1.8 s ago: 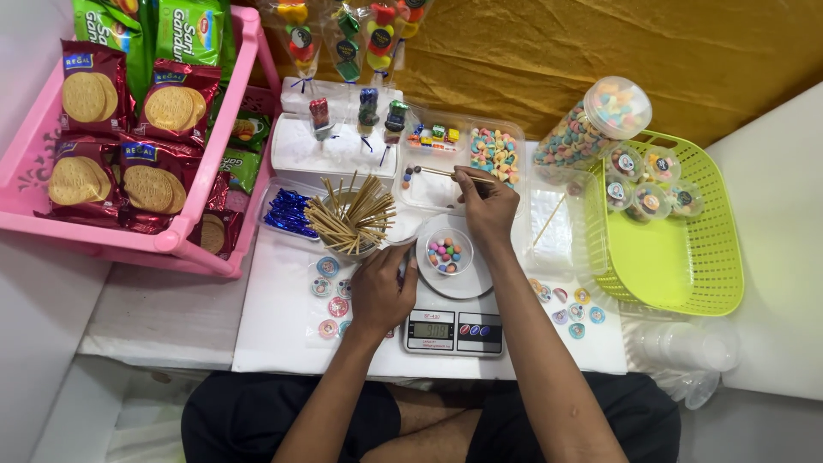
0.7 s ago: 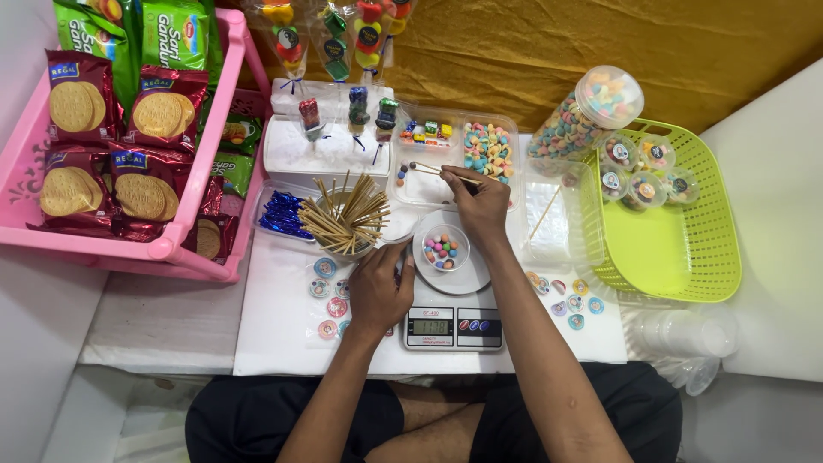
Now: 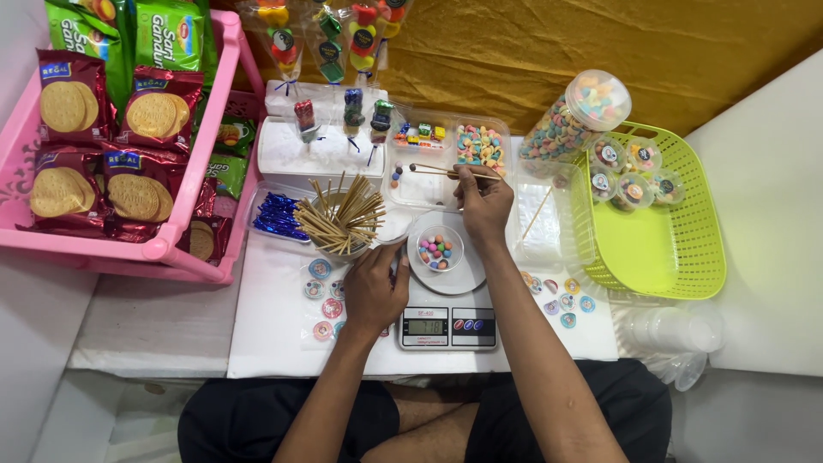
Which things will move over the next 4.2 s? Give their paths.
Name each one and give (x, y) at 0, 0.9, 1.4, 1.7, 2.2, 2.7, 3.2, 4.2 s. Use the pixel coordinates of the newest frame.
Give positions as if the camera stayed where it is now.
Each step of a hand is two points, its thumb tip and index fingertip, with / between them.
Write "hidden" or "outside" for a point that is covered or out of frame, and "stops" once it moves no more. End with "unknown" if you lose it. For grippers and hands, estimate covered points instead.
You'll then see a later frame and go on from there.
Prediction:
wooden chopsticks: (453, 172) (451, 176) (451, 175) (449, 176) (458, 171) (479, 173) (476, 175) (473, 183)
dark brown round candy: (413, 167) (415, 171) (415, 169) (414, 167) (419, 157) (431, 162) (434, 180) (435, 182)
right hand: (460, 168)/(455, 166) (454, 169)/(449, 170) (452, 170)/(448, 170) (446, 172)/(444, 169) (460, 168)/(457, 164) (488, 172)/(483, 168) (484, 171)/(479, 168) (464, 178)/(458, 175)

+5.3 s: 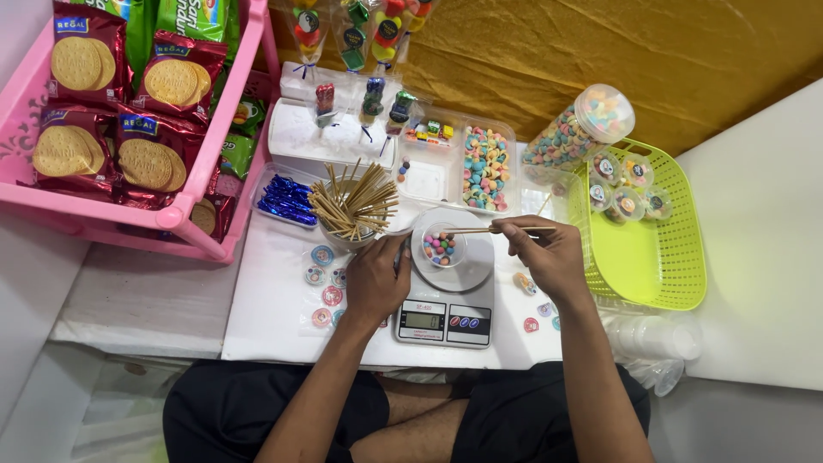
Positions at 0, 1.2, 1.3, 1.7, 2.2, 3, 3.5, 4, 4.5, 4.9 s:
wooden chopsticks: (496, 230) (457, 165) (454, 161) (448, 162) (446, 161) (441, 164) (440, 163) (440, 163) (445, 167) (496, 220)
pale pink round candy: hidden hidden hidden hidden hidden hidden hidden hidden (409, 159) (445, 203)
right hand: (502, 226)/(496, 219) (457, 162)/(454, 157) (453, 157)/(449, 152) (445, 163)/(441, 154) (448, 154)/(445, 151) (439, 161)/(435, 154) (436, 158)/(434, 152) (434, 159)/(431, 151) (445, 163)/(443, 156) (503, 221)/(499, 212)

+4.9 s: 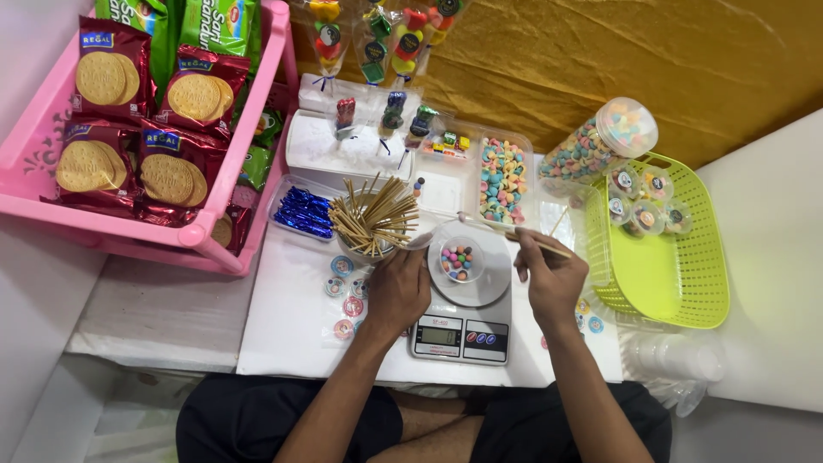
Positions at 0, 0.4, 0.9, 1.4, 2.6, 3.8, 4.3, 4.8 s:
wooden chopsticks: (514, 235) (514, 273) (510, 223) (462, 182) (512, 214) (467, 205) (470, 202) (492, 204)
dark purple-brown round candy: (420, 180) (420, 180) (420, 180) (420, 180) hidden (428, 206) (431, 204) (447, 201)
pale pink round candy: (463, 217) (461, 257) hidden hidden hidden hidden hidden hidden
right hand: (522, 236)/(518, 227) (518, 273)/(514, 263) (514, 219)/(510, 213) (463, 177)/(461, 170) (513, 212)/(513, 204) (463, 204)/(457, 196) (468, 198)/(464, 192) (494, 200)/(491, 195)

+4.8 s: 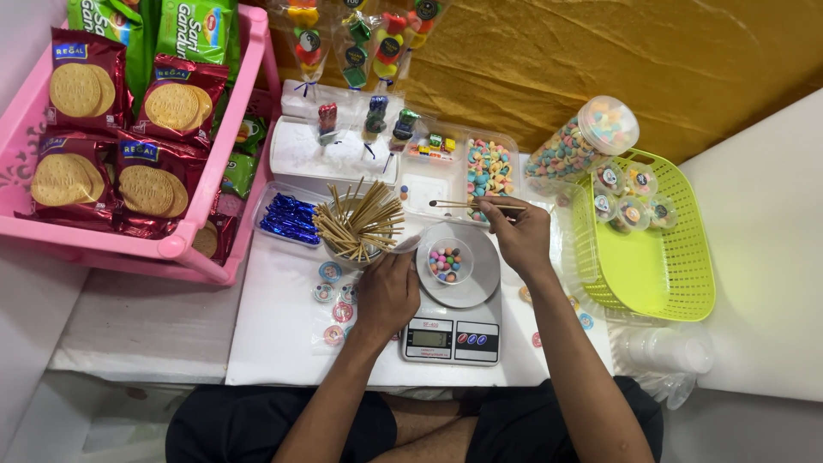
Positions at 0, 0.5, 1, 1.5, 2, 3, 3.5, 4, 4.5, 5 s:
wooden chopsticks: (478, 206) (520, 265) (535, 228) (444, 190) (446, 192) (514, 254) (446, 185) (449, 187) (512, 244) (516, 269)
dark purple-brown round candy: (433, 203) (456, 257) hidden hidden hidden hidden hidden hidden hidden hidden
blue round candy: (404, 189) (404, 189) (404, 189) (404, 189) (404, 189) (404, 189) (404, 189) (408, 187) (456, 240) hidden
right hand: (480, 201)/(477, 196) (532, 264)/(523, 259) (527, 223)/(520, 217) (446, 185)/(442, 179) (444, 188)/(440, 184) (521, 250)/(514, 241) (447, 181)/(444, 173) (449, 183)/(446, 178) (516, 236)/(508, 230) (530, 267)/(520, 260)

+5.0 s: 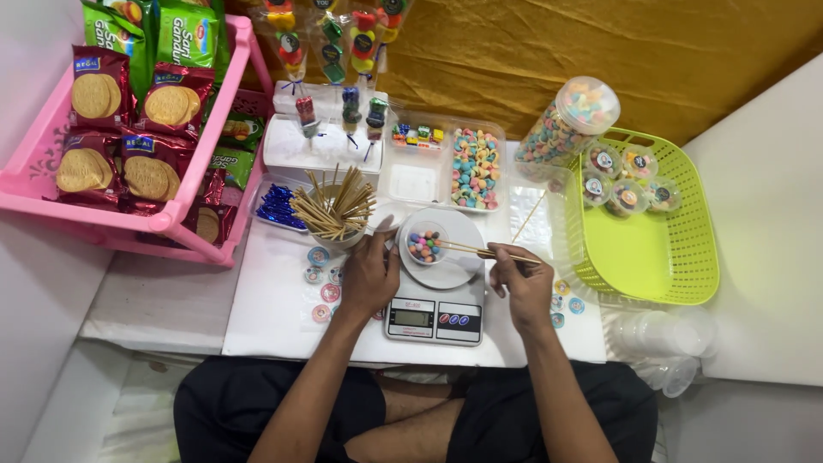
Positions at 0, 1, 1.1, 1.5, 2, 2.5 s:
clear round plastic lid: (383, 228) (385, 224) (386, 223) (389, 214) (420, 223) (442, 245)
left hand: (398, 248)/(398, 225) (386, 266)/(390, 240) (389, 272)/(390, 240) (421, 274)/(388, 220) (455, 265)/(427, 209) (446, 257)/(437, 236)
right hand: (499, 249)/(490, 243) (485, 257)/(478, 252) stops

